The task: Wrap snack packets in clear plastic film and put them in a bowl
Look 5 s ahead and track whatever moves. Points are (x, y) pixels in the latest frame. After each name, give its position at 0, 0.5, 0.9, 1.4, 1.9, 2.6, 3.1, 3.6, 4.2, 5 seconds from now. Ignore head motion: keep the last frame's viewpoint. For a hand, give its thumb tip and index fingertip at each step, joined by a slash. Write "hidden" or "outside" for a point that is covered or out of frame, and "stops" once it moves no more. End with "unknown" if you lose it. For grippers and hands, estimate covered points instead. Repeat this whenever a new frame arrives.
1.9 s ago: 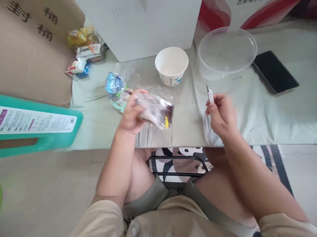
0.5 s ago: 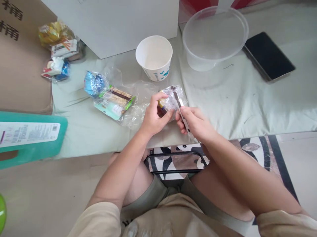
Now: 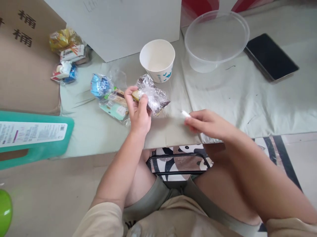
white utility knife: (193, 120) (215, 95) (219, 96) stops
brown and yellow snack packets: (152, 97) (173, 110) (173, 113) (179, 111) (182, 113) (180, 116) (181, 117) (182, 118) (180, 119) (174, 124)
clear plastic film: (153, 95) (178, 110) (175, 111) (189, 109) (193, 110) (179, 114) (185, 120) (196, 114) (187, 114) (181, 122)
left hand: (145, 95)/(139, 86) (176, 114)/(170, 108) (161, 109)/(161, 107) (161, 114)/(155, 107) (167, 109)/(165, 103) (144, 103)/(142, 102) (176, 123)/(178, 124) (177, 129)/(177, 130) (163, 130)/(164, 133) (164, 135)/(161, 140)
right hand: (182, 118)/(191, 130) (215, 99)/(212, 86) (189, 117)/(178, 102) (213, 105)/(210, 102) unknown

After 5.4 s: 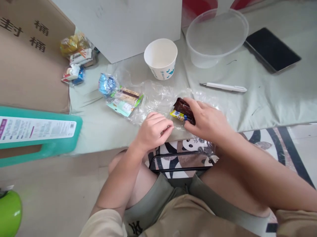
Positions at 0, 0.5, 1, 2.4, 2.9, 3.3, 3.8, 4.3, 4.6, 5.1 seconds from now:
brown and yellow snack packets: (184, 111) (187, 107) (213, 86) (215, 41) stops
clear plastic film: (181, 111) (178, 109) (176, 109) (195, 115) (242, 100) (223, 101) (202, 102) (193, 112) (188, 115) (185, 119)
left hand: (171, 125)/(170, 131) (170, 124)/(169, 129) (166, 120)/(166, 125) (169, 113)/(165, 112) (194, 108)/(180, 89) (221, 112)/(223, 116) (167, 101)/(169, 98) (150, 112)/(153, 118) (154, 105)/(153, 109) (148, 116)/(150, 97)
right hand: (187, 120)/(182, 101) (188, 117)/(183, 109) (213, 98)/(213, 86) (227, 96)/(228, 95) (254, 94)/(254, 100) unknown

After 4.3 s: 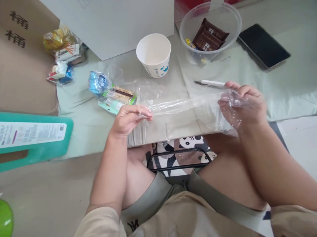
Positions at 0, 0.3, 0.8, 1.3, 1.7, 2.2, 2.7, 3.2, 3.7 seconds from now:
clear plastic film: (188, 111) (183, 113) (180, 118) (164, 117) (179, 100) (178, 102) (171, 110) (178, 106) (176, 105)
left hand: (144, 112)/(148, 117) (149, 104)/(148, 109) (142, 115)/(144, 96) (137, 104)/(160, 86) (177, 107)/(178, 101) (165, 105)/(163, 108) (143, 96)/(160, 107) (166, 105)/(162, 85) (169, 107)/(169, 102)
right hand: (231, 97)/(239, 103) (216, 97)/(221, 94) (235, 98)/(242, 81) (173, 129)/(177, 128) (185, 104)/(186, 97) (196, 97)/(192, 107) (180, 107)/(186, 87) (189, 103)/(190, 99) (182, 106)/(184, 102)

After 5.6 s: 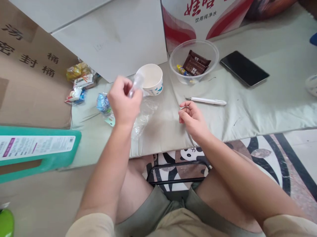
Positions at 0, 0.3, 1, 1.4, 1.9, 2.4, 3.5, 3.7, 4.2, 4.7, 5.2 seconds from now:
white utility knife: (207, 101) (207, 101) (207, 101) (207, 101) (207, 101) (207, 101) (207, 101) (207, 101) (207, 101) (203, 107) (157, 127)
green and teal snack packets: (111, 118) (111, 118) (120, 118) (106, 121) (112, 120) (140, 134) (138, 126) (144, 124) (140, 120) (129, 119) (148, 118)
clear plastic film: (142, 120) (142, 120) (135, 119) (122, 120) (129, 124) (147, 139) (149, 125) (152, 123) (148, 120) (140, 117) (154, 116)
left hand: (138, 90)/(131, 92) (159, 71)/(155, 68) (121, 120)/(108, 113) (122, 119)/(106, 111) (126, 120)/(121, 114) (147, 134)/(142, 112) (143, 130)/(150, 123) (155, 135)/(147, 117) (150, 125)/(150, 116) (138, 118)/(141, 114) (155, 121)/(153, 114)
right hand: (179, 113)/(181, 107) (177, 110)/(179, 106) (153, 119)/(149, 110) (126, 134)/(118, 134) (129, 139)/(129, 136) (147, 121)/(144, 122) unknown

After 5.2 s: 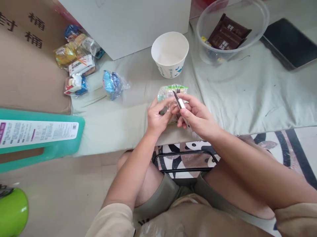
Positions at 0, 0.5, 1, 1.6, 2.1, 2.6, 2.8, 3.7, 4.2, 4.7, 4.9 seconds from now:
white utility knife: (183, 112) (186, 112) (184, 113) (180, 112) (189, 115) (221, 85) (227, 86) stops
green and teal snack packets: (172, 100) (170, 101) (168, 101) (164, 98) (144, 94) (172, 107) (173, 110) (175, 111) (175, 115) (178, 109) (192, 98)
clear plastic film: (172, 100) (171, 101) (169, 101) (164, 99) (144, 95) (175, 107) (173, 107) (173, 110) (176, 117) (172, 116) (173, 111)
left hand: (177, 106)/(171, 97) (173, 106)/(175, 99) (174, 107)/(174, 104) (168, 105)/(169, 102) (138, 93)/(133, 87) (166, 106)/(156, 92) (155, 105)/(155, 103) (148, 118)/(147, 103) (159, 114)/(155, 120) (152, 110)/(149, 114) (148, 103)/(147, 107)
right hand: (179, 108)/(175, 100) (179, 102)/(176, 100) (177, 102)/(175, 100) (174, 108)/(182, 110) (180, 114)/(180, 115) (215, 92)/(212, 79) (196, 116)/(182, 112) (191, 112)/(187, 117) (179, 125)/(176, 120) (184, 119)/(175, 101) (193, 108)/(189, 97)

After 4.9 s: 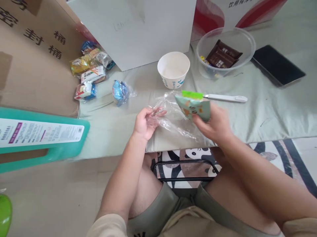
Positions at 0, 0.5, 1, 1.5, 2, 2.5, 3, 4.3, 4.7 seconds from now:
green and teal snack packets: (193, 107) (252, 21) (224, 54) stops
clear plastic film: (176, 118) (184, 117) (184, 118) (181, 121) (182, 112) (183, 111) (190, 110) (178, 116) (178, 117)
left hand: (153, 110)/(151, 113) (156, 109)/(153, 112) (153, 109)/(151, 112) (149, 125)/(143, 110) (154, 130)/(156, 128) (143, 102)/(142, 108) (166, 128)/(162, 126) (148, 112)/(146, 115) (150, 116)/(142, 102)
right hand: (194, 116)/(190, 106) (247, 29)/(249, 16) (215, 126)/(206, 105) (217, 133)/(220, 135) (216, 116)/(221, 117) (220, 103)/(227, 105) (221, 106)/(226, 115) (209, 110)/(214, 102) (208, 117)/(205, 110)

